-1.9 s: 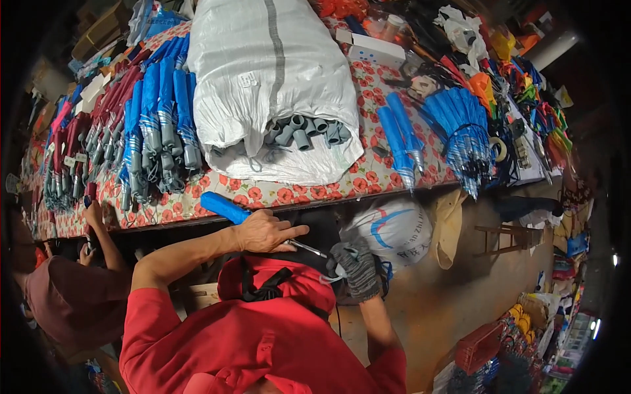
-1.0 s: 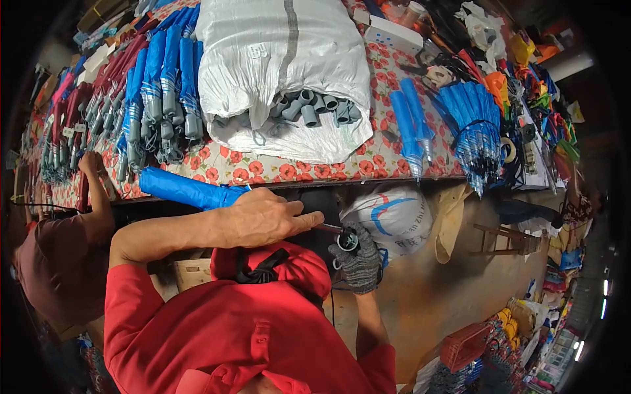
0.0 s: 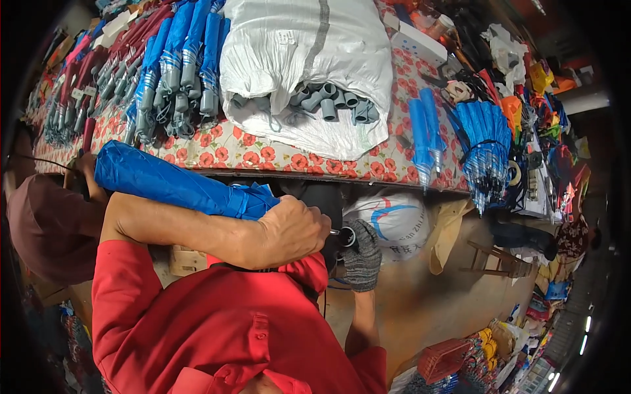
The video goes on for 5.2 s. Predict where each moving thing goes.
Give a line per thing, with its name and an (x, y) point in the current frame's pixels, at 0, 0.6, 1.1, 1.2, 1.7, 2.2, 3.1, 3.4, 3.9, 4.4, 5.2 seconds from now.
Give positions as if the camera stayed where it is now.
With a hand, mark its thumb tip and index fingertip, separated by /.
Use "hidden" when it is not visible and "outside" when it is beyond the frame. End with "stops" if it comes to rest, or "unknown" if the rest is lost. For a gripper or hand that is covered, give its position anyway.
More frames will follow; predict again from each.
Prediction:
blue folded umbrella: (202, 192) (212, 195) (216, 196) (220, 196) (225, 189) (225, 181) (225, 185) (224, 183) (225, 177) (232, 176) (211, 193)
gray plastic umbrella handle: (346, 236) (339, 233) (338, 231) (339, 232) (345, 215) (343, 204) (337, 199) (334, 201) (336, 201) (335, 213) (320, 221)
left hand: (305, 235)/(314, 217) (302, 234)/(319, 218) (302, 231)/(320, 217) (301, 229)/(318, 216) (311, 216)/(323, 202) (301, 205)/(317, 192) (298, 204)/(314, 188) (293, 203)/(313, 190) (291, 205)/(313, 187) (295, 207)/(315, 196) (285, 224)/(290, 212)
right hand: (341, 246)/(350, 223) (337, 246)/(341, 217) (333, 247)/(334, 213) (334, 243)/(335, 209) (350, 216)/(350, 202) (356, 199)/(345, 200) (350, 196)/(346, 196) (344, 196)/(340, 204) (343, 206)/(342, 195) (337, 216)/(338, 208) (320, 238)/(324, 213)

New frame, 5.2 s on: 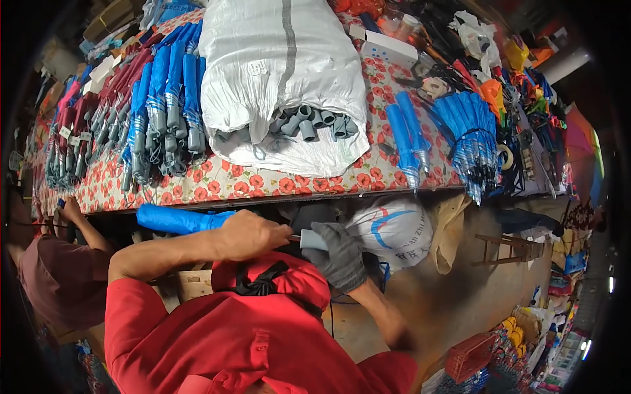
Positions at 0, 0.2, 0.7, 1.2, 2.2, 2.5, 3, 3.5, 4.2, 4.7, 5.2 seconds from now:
blue folded umbrella: (207, 223) (205, 216) (204, 215) (195, 224) (205, 216) (204, 214) (200, 219) (202, 212) (205, 208) (207, 179) (214, 147)
gray plastic umbrella handle: (314, 239) (311, 248) (313, 240) (297, 258) (304, 242) (307, 245) (310, 251) (309, 233) (315, 234) (313, 237) (304, 234)
left hand: (279, 245)/(283, 234) (280, 249)/(283, 237) (288, 247)/(283, 234) (270, 258)/(270, 248) (278, 246)/(280, 234) (283, 254)/(286, 242) (280, 254)/(279, 244) (279, 241)/(278, 231) (281, 242)/(279, 222) (254, 210)/(260, 197) (264, 194)/(263, 188)
right hand: (316, 256)/(316, 231) (305, 256)/(308, 240) (303, 250)/(310, 230) (291, 268)/(292, 248) (305, 248)/(309, 231) (302, 260)/(305, 239) (304, 261)/(306, 245) (308, 251)/(311, 222) (310, 241)/(314, 233) (304, 247)/(312, 229) (290, 246)/(301, 225)

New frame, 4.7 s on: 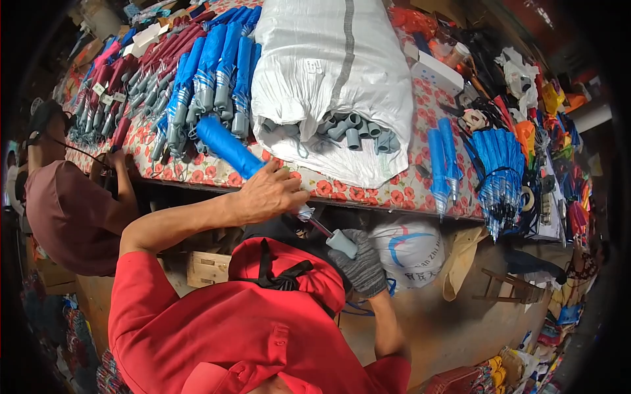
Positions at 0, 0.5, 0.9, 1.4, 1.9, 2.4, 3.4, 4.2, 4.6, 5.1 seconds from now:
blue folded umbrella: (251, 167) (266, 137) (239, 119) (198, 62) (196, 62) hidden hidden hidden hidden hidden
gray plastic umbrella handle: (342, 243) (335, 239) (262, 209) hidden hidden hidden hidden hidden hidden hidden
blue folded umbrella: (439, 169) (439, 169) (439, 169) (439, 169) (435, 172) (385, 160) (258, 242) (238, 229) (234, 226) (239, 212)
left hand: (292, 206)/(300, 195) (306, 193)/(307, 188) (257, 183)/(260, 180) (190, 91)/(209, 78) (176, 102)/(187, 83) (334, 190)/(350, 176) (290, 234)/(298, 226) (324, 219)/(313, 216) (321, 217)/(313, 209) (318, 211)/(319, 197)
right hand: (332, 251)/(343, 235) (320, 248)/(333, 229) (299, 234)/(307, 219) (335, 203)/(338, 199) (433, 212)/(440, 214) (375, 230)/(369, 230) (343, 143)/(356, 135) (381, 197)/(380, 187) (363, 205)/(369, 185) (363, 203)/(366, 186)

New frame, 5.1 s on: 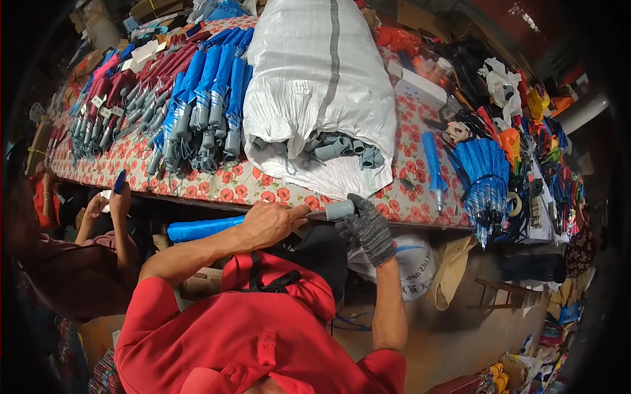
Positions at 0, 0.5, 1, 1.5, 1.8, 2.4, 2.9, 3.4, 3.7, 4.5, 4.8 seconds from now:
blue folded umbrella: (229, 225) (227, 225) (228, 222) (230, 223) (231, 222) (224, 228) (215, 230) (204, 229) (193, 227) (184, 228) (206, 218)
gray plastic umbrella handle: (339, 210) (335, 217) (332, 224) (333, 228) (333, 232) (331, 242) (318, 272) (316, 264) (312, 267) (310, 274) (313, 260)
left hand: (303, 222)/(303, 210) (299, 226)/(300, 214) (298, 232)/(303, 215) (297, 236)/(302, 221) (296, 239)/(301, 224) (296, 249)/(298, 241) (294, 267)/(294, 259) (296, 265)/(296, 260) (289, 266)/(289, 267) (295, 266)/(292, 268) (298, 256)/(293, 244)
right hand: (345, 213)/(348, 198) (343, 215)/(338, 210) (341, 221)/(339, 215) (341, 229)/(339, 222) (337, 239)/(343, 223) (337, 240)/(337, 231) (318, 265)/(317, 251) (316, 265)/(319, 253) (310, 262)/(315, 250) (308, 266)/(311, 256) (313, 257)/(314, 248)

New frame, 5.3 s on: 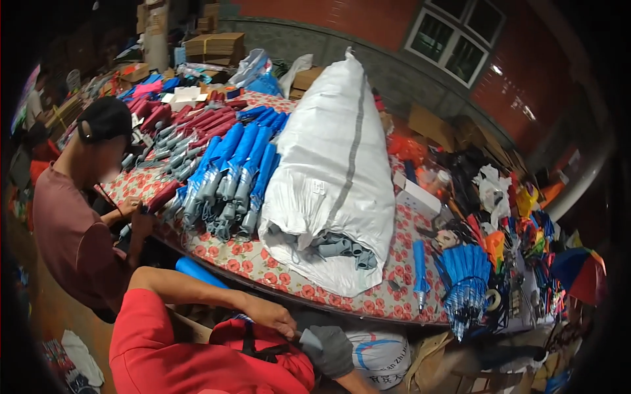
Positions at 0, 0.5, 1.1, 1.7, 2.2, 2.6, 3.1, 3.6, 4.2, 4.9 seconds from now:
blue folded umbrella: (212, 281) (214, 281) (228, 275) (239, 270) (244, 263) (267, 235) (225, 152) (240, 142) hidden hidden
gray plastic umbrella handle: (310, 341) (308, 338) (304, 329) (291, 318) (294, 320) (277, 306) hidden hidden hidden hidden
blue folded umbrella: (420, 273) (420, 273) (420, 273) (420, 273) (420, 273) (420, 273) (420, 273) (424, 277) (387, 288) (238, 314)
left hand: (294, 335)/(293, 329) (291, 335)/(288, 336) (281, 325)/(275, 324) (275, 314)/(281, 304) (268, 306)/(275, 294) (276, 284)/(281, 285) (222, 169)/(234, 166) (220, 164)/(236, 159) (347, 315)/(367, 314) (283, 316)/(287, 306)
right hand: (312, 343)/(316, 332) (307, 337)/(314, 322) (306, 330)/(311, 323) (305, 310)/(292, 314) (288, 323)/(299, 312) (286, 330)/(304, 313) (308, 325)/(310, 322) (420, 307)/(431, 304) (368, 336)/(373, 332) (325, 273)/(329, 262)

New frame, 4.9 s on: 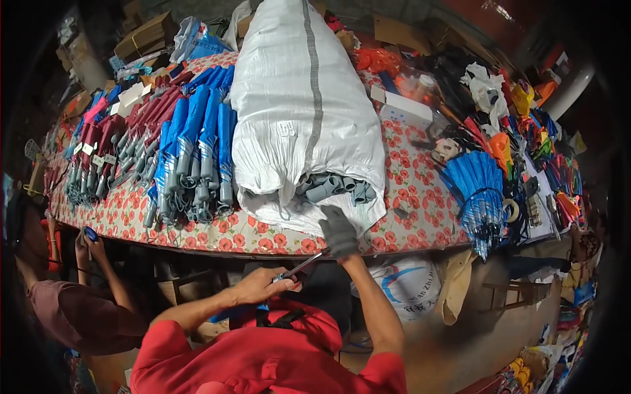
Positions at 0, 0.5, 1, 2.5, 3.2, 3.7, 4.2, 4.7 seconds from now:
blue folded umbrella: (242, 300) (248, 303) hidden (316, 268) (248, 275) (238, 287) (240, 297) (240, 274)
gray plastic umbrella handle: hidden (326, 199) (355, 247) (354, 268) (328, 281) (328, 281) (328, 287) (338, 289)
left hand: (288, 286)/(290, 272) (285, 277)/(291, 270) (312, 272)/(316, 265) (320, 272)/(328, 262) (295, 282)/(302, 274) (292, 291)/(298, 286) (292, 294)/(299, 290) (303, 295)/(309, 283)
right hand: (323, 220)/(323, 207) (320, 200)/(323, 194) (355, 256)/(356, 245) (356, 272)/(360, 263) (330, 281)/(330, 270) (328, 282)/(331, 266) (327, 292)/(330, 277) (341, 288)/(339, 280)

